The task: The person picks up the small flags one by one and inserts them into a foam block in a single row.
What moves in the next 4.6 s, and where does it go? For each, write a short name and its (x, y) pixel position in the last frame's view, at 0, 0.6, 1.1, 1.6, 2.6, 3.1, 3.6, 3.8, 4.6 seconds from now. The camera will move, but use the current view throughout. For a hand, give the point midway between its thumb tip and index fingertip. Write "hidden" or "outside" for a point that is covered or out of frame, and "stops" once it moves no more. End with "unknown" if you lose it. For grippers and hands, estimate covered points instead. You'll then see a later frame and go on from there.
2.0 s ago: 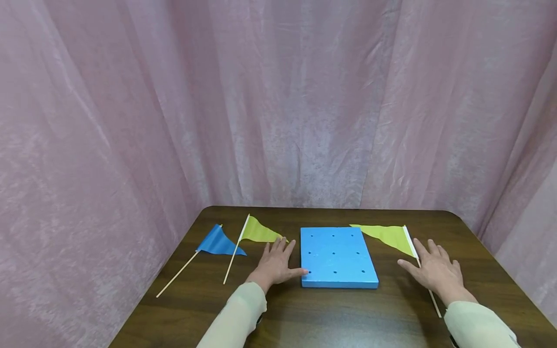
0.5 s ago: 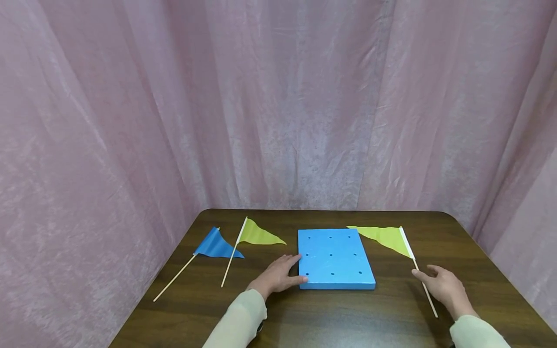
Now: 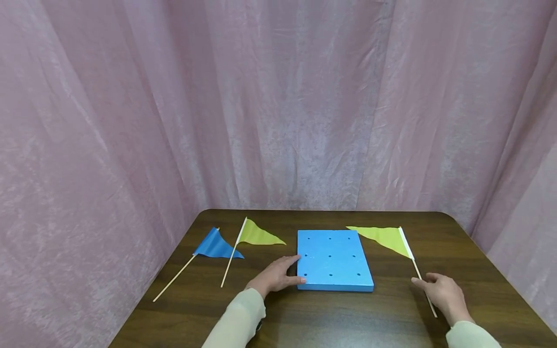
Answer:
yellow pennant flag on a stick: (395, 241) (395, 241) (395, 240) (391, 241) (397, 232) (400, 227) (408, 208) (409, 204) (399, 195)

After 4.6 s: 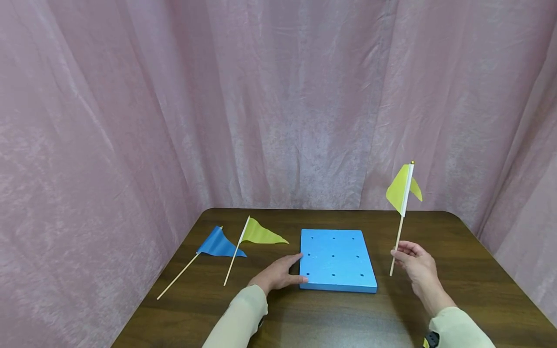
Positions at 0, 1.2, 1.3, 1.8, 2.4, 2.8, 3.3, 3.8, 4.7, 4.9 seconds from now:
yellow pennant flag on a stick: (403, 194) (375, 203) (373, 202) (368, 203) (366, 210) (365, 209) (361, 208) stops
right hand: (388, 247) (365, 251) (364, 251) (360, 253) (359, 259) (359, 259) (359, 257) (357, 257) (369, 257) (371, 259)

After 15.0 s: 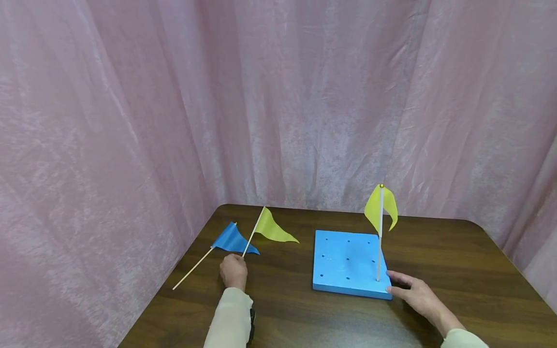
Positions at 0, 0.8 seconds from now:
yellow pennant flag on a stick: (265, 226) (278, 193)
left hand: (239, 259) (264, 230)

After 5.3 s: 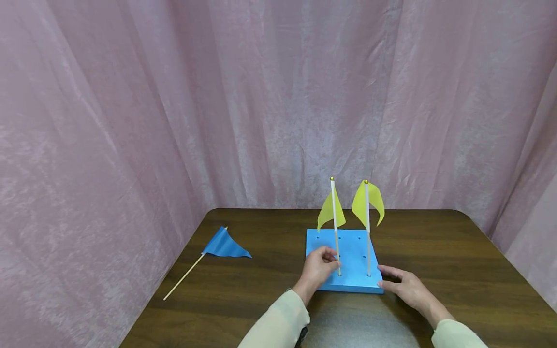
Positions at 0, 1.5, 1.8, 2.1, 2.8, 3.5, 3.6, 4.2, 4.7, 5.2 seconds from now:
left hand: (336, 260) (220, 251) (198, 257) (188, 264) (187, 272) stops

